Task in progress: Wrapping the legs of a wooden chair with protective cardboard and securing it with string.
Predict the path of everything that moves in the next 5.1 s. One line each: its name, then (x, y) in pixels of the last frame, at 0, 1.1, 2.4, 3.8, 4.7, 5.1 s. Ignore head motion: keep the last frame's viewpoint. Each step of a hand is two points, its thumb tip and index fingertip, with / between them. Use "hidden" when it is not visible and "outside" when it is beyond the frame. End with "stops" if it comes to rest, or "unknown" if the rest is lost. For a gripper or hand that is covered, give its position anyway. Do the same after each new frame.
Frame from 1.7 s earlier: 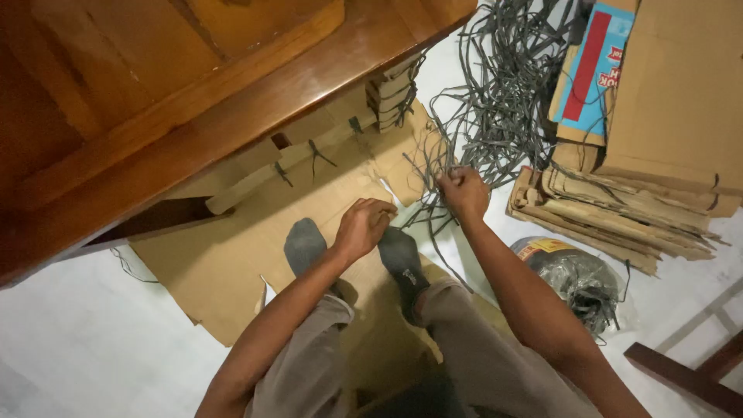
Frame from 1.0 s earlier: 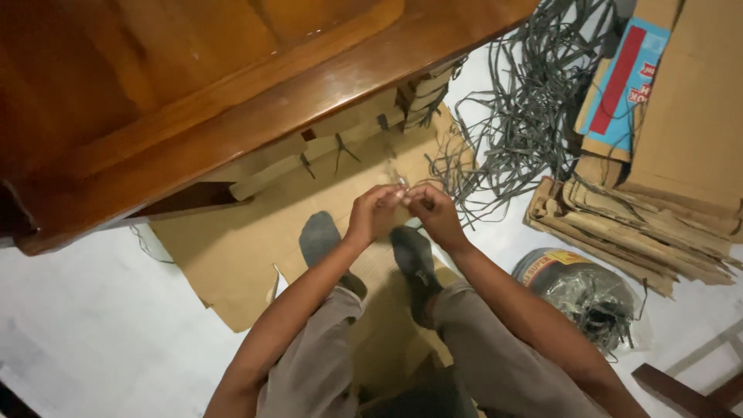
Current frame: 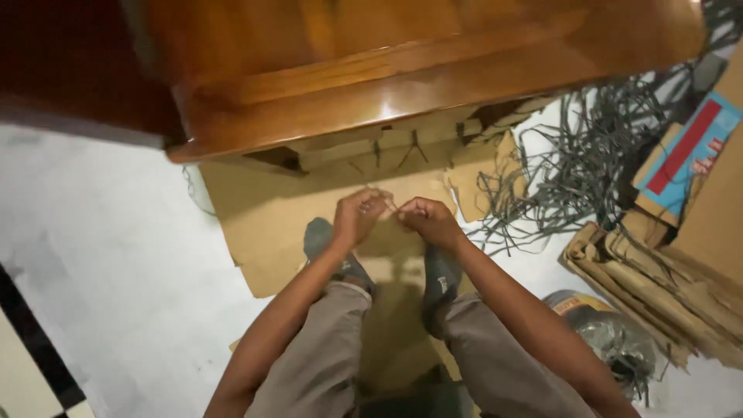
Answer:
short dark string: (392, 207) (365, 199) hidden (344, 170) stops
left hand: (384, 203)/(388, 197) (353, 156)/(346, 138) (341, 163)/(346, 156) (337, 152)/(342, 148) stops
right hand: (402, 217)/(400, 216) (353, 163)/(347, 165) (370, 133)/(371, 135) (351, 177)/(349, 177) (354, 185)/(345, 173) (355, 182)/(350, 177)

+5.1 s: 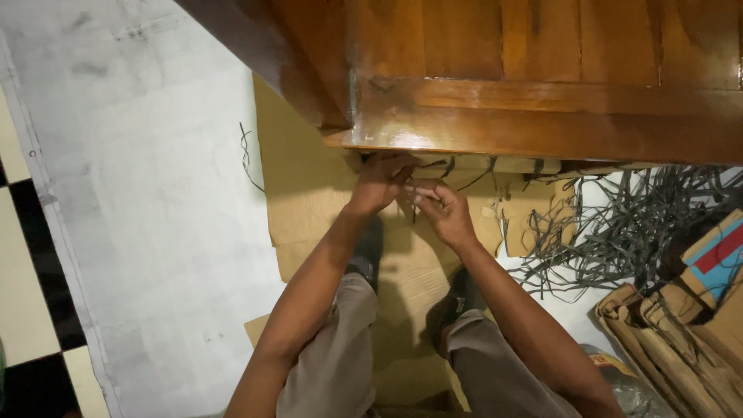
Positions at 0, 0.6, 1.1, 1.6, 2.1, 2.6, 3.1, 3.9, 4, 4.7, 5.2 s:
short dark string: (413, 186) (419, 167) (417, 166) (417, 164) stops
left hand: (411, 170)/(418, 162) (411, 167)/(414, 162) (409, 167)/(413, 158) (409, 165)/(412, 155) (412, 170)/(411, 154) (405, 159)/(404, 150) (399, 156)/(395, 152) (410, 159)/(407, 145) (409, 159)/(407, 147) (406, 166)/(405, 150) (405, 163)/(407, 156)
right hand: (419, 199)/(413, 192) (427, 167)/(431, 160) (426, 174)/(423, 167) (425, 168)/(426, 162) (425, 166)/(422, 166) (425, 172)/(422, 174) (422, 181)/(420, 179) (417, 169)/(415, 158) (416, 167)/(416, 161) (422, 161)/(427, 161) (416, 164)/(417, 155)

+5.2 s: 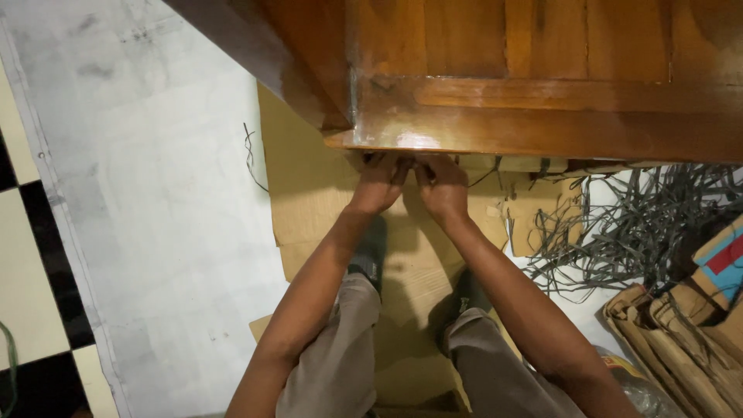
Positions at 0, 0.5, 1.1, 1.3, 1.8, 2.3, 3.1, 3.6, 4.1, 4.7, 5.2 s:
wooden chair: (490, 64) (490, 64) (490, 64) (490, 64) (490, 64) (490, 64) (490, 64) (490, 64) (646, 9) outside outside
short dark string: (412, 163) (408, 163) (409, 166) (408, 166) (408, 170) (409, 172) (446, 132) stops
left hand: (406, 164)/(408, 157) (403, 166)/(404, 156) (403, 170)/(404, 156) (403, 168)/(402, 159) (401, 172)/(403, 159) (393, 160)/(397, 149) (377, 223)/(388, 208) (364, 216)/(348, 159) (442, 78)/(383, 22) (416, 36)/(386, 5) (407, 12)/outside
right hand: (417, 165)/(418, 156) (416, 169)/(417, 161) (415, 173)/(416, 166) (413, 172)/(415, 164) (422, 188)/(420, 186) (427, 207)/(424, 209) (514, 257)/(510, 253) (724, 273)/(717, 247) (698, 161)/outside (592, 131)/(737, 35) (570, 121)/(719, 16)

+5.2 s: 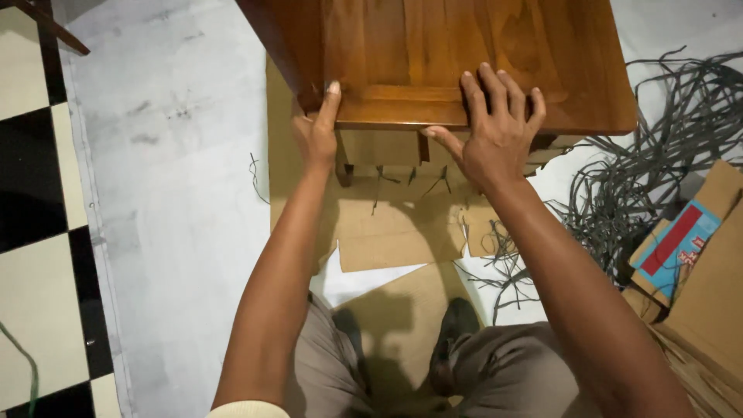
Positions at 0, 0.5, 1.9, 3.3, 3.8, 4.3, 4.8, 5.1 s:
wooden chair: (447, 56) (464, 49) (442, 69) (438, 93) stops
curved cardboard strip: hidden hidden hidden (670, 375) (670, 375) (680, 394) (697, 338) (636, 278)
left hand: (334, 87)/(328, 79) (350, 70)/(336, 62) (394, 125)/(354, 115) (525, 297)/(520, 286) (520, 314)/(514, 307) (519, 317)/(513, 309) (554, 298)/(554, 285) (581, 274)/(604, 222)
right hand: (426, 131)/(468, 78) (465, 104)/(481, 47) (513, 94)/(505, 44) (522, 286)/(523, 284) (609, 332)/(618, 326) (618, 347)/(620, 342) (721, 311)/(708, 304) (697, 269)/(681, 261)

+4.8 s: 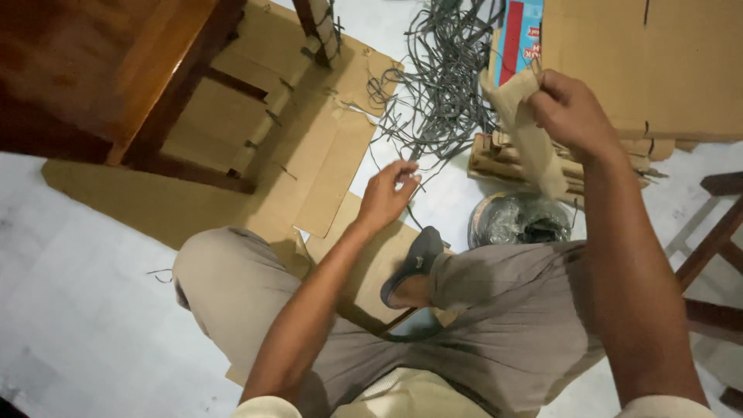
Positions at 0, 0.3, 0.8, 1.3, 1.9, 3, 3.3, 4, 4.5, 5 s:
curved cardboard strip: (528, 134) (421, 126) (270, 178) (214, 208) (243, 139) (254, 204) (230, 196) (224, 183) (224, 190) (226, 193)
left hand: (419, 179)/(415, 167) (389, 153)/(370, 94) (260, 180)/(255, 178) (210, 213)/(203, 204) (237, 233)/(228, 213) (131, 222)/(120, 220) (205, 221)/(163, 192) (221, 202)/(176, 176) (235, 203)/(171, 196) (232, 205)/(182, 203)
right hand: (534, 98)/(526, 99) (464, 83)/(448, 85) (304, 135)/(299, 131) (233, 189)/(238, 177) (268, 83)/(279, 84) (275, 203)/(271, 196) (250, 198)/(246, 196) (231, 206)/(244, 199) (240, 207)/(246, 185) (230, 212)/(235, 184)

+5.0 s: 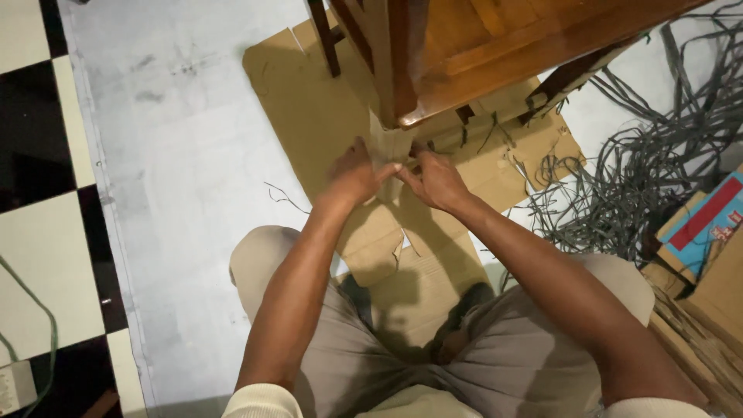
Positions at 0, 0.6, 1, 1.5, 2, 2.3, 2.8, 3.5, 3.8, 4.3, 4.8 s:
curved cardboard strip: (390, 151) (386, 147) (386, 147) (386, 147) (386, 147) (386, 147) (386, 147) (398, 138) stops
short dark string: hidden hidden hidden (553, 232) (551, 227) (535, 211) (501, 193) (432, 149) (440, 145) (433, 203) (424, 198)
left hand: (398, 165)/(360, 136) (467, 209)/(457, 193) (497, 242)/(492, 223) (495, 242)/(494, 223) (495, 237)/(492, 217) (515, 212)/(534, 188) (478, 184)/(475, 189) (403, 159)/(365, 125) (397, 157)/(375, 116) (410, 154)/(384, 128) (408, 160)/(388, 128)
right hand: (396, 170)/(409, 151) (464, 198)/(471, 193) (534, 253)/(542, 252) (549, 235)/(550, 232) (555, 225)/(552, 224) (537, 217)/(533, 217) (523, 196)/(511, 187) (443, 153)/(454, 153) (448, 148)/(444, 148) (425, 145)/(420, 152) (388, 162)/(397, 138)

